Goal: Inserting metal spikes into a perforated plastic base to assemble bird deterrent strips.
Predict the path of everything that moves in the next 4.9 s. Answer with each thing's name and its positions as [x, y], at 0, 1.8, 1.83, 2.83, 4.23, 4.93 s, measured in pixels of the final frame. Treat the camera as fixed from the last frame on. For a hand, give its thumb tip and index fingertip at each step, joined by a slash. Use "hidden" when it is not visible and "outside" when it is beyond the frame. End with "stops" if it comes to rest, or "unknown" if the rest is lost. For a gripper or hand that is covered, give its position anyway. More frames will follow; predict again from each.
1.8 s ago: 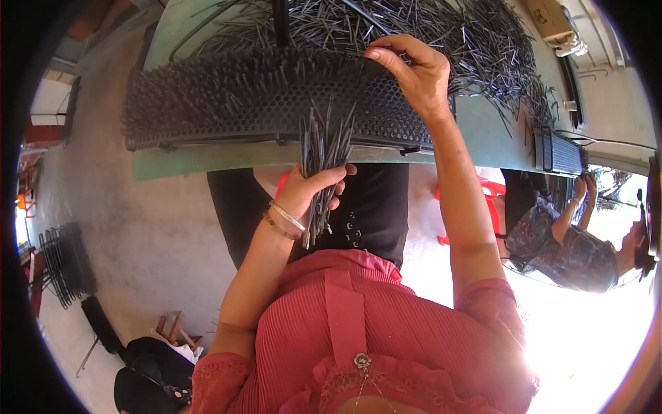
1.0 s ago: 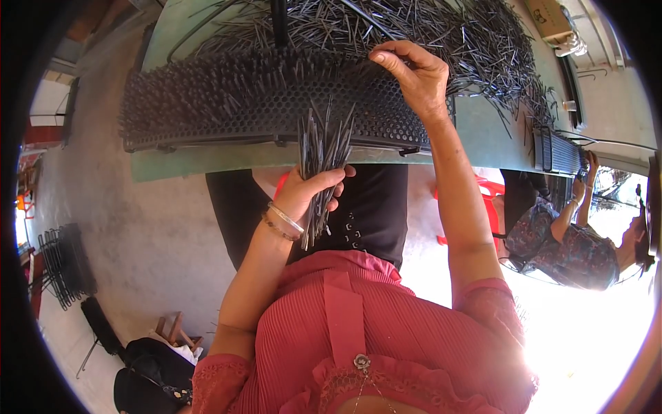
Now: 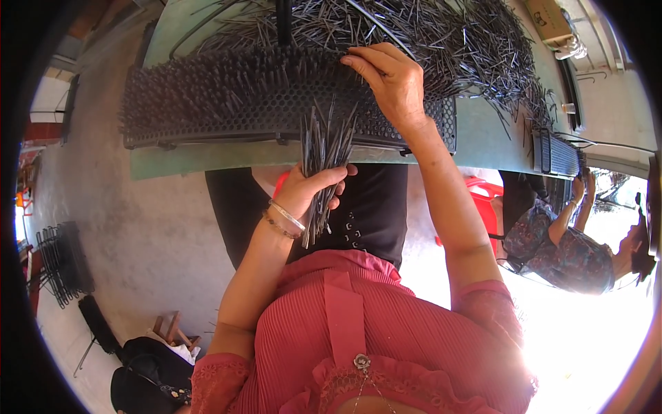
bundle of dark metal spikes: hidden [324, 173] [324, 173] [323, 171] [338, 172] [335, 171]
right hand: [349, 63]/[355, 53] [374, 51]/[380, 40] [377, 48]/[382, 37] [344, 87]/[346, 78] [386, 55]/[380, 45] [387, 54]/[382, 43]

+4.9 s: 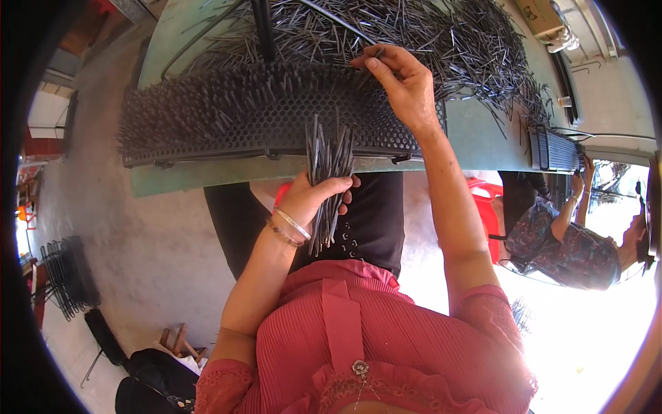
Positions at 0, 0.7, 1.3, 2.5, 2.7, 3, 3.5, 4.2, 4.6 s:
bundle of dark metal spikes: [328, 182] [329, 183] [329, 184] [343, 182] [343, 183] [340, 184] [329, 181] [332, 184] [324, 183]
left hand: [347, 180]/[351, 178] [346, 181]/[350, 179] [348, 187]/[352, 184] [361, 176]/[368, 166] [364, 177]/[369, 168] [361, 182]/[363, 168] [349, 182]/[356, 169] [348, 178]/[354, 168] [343, 183]/[350, 173]
right hand: [373, 62]/[367, 51] [371, 67]/[374, 41] [363, 75]/[363, 59] [396, 63]/[402, 48] [387, 65]/[394, 48] [375, 73]/[379, 61] [348, 121]/[350, 117] [359, 67]/[365, 52] [341, 111]/[347, 105]

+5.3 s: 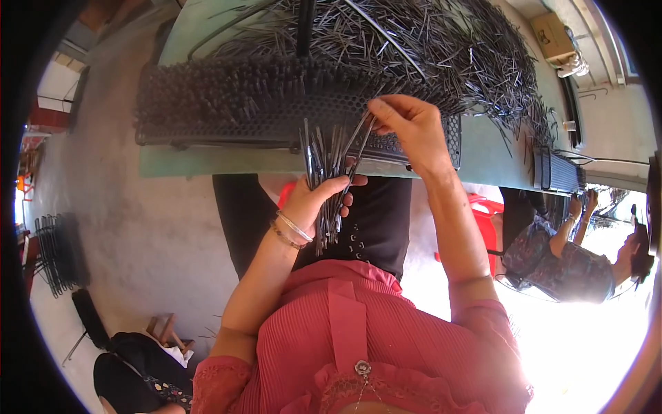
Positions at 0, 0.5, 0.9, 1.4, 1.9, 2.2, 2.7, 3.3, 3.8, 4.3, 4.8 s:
small pinch of metal spikes: [361, 135] [348, 75] hidden hidden hidden hidden hidden hidden hidden hidden hidden
small pinch of metal spikes: hidden hidden hidden hidden [363, 98] [368, 77] hidden hidden hidden hidden hidden
right hand: [374, 104]/[370, 105] [352, 60]/[352, 57] [341, 79]/[342, 66] [358, 93]/[362, 94] [386, 75]/[380, 78] [374, 70]/[377, 67] [352, 79]/[357, 71] [346, 83]/[347, 73] [358, 79]/[359, 70] [357, 107]/[363, 108] [357, 135]/[359, 124]

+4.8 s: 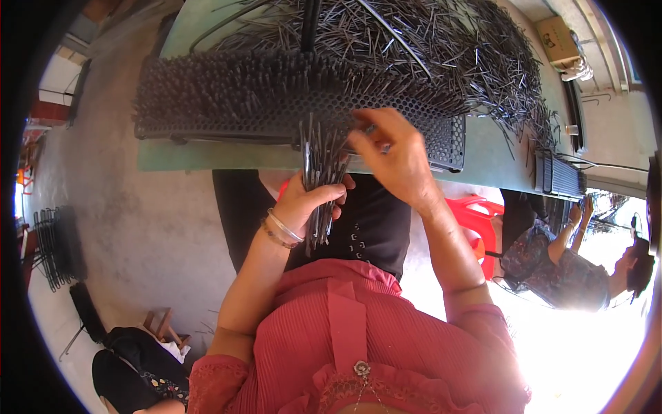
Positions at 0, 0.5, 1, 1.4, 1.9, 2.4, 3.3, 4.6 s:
bundle of dark metal spikes: [322, 184] [316, 189] [327, 184] [330, 182] [331, 182] [335, 183] [339, 181] [352, 172]
small pinch of metal spikes: hidden [334, 156] [374, 105] [381, 82] hidden hidden hidden hidden
left hand: [341, 186]/[345, 165] [329, 178]/[338, 181] [351, 186]/[355, 176] [353, 181]/[358, 175] [352, 182]/[358, 177] [357, 182]/[362, 181] [361, 171]/[364, 166] [375, 174]/[378, 165]
right hand: [361, 133]/[362, 121] [335, 143]/[339, 161] [395, 93]/[389, 90] [395, 76]/[394, 69] [380, 86]/[382, 72] [373, 86]/[375, 76] [382, 87]/[389, 74] [384, 148]/[371, 154]

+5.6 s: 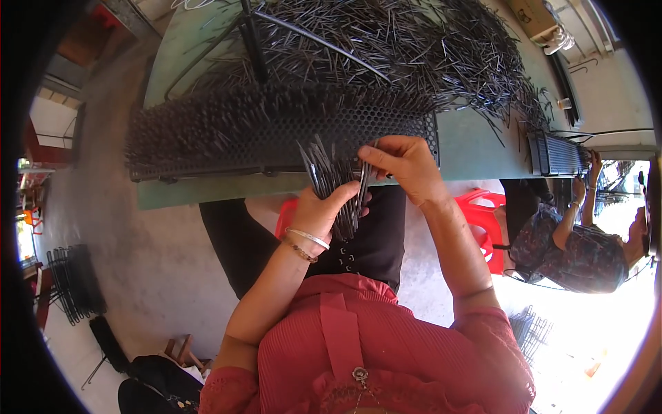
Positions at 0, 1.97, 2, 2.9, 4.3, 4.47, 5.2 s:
right hand: [364, 152]/[364, 157] [370, 95]/[374, 80] [372, 95]/[375, 80] [365, 106]/[368, 96] [384, 102]/[394, 86] [392, 91]/[408, 66] [376, 108]/[382, 102]

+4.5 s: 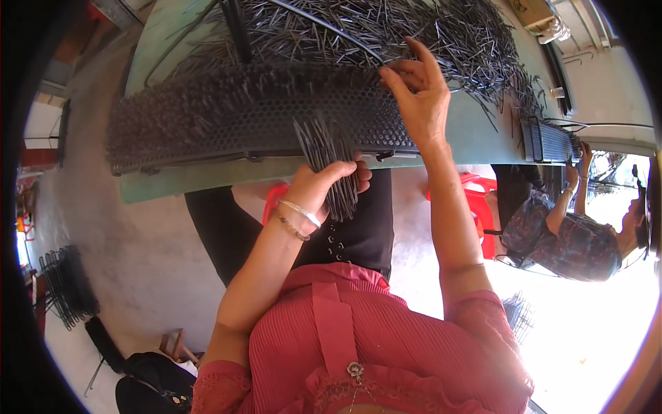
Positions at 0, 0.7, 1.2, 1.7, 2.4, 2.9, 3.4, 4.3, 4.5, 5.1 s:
small pinch of metal spikes: hidden hidden [372, 149] [396, 65] [390, 65] hidden hidden hidden hidden hidden
right hand: [386, 71]/[404, 45] [369, 89]/[375, 82] [378, 127]/[372, 125] [403, 65]/[405, 57] [393, 71]/[397, 58] [395, 77]/[397, 63] [390, 82]/[394, 65] [386, 80]/[382, 68] [388, 80]/[387, 67] [398, 81]/[400, 72]

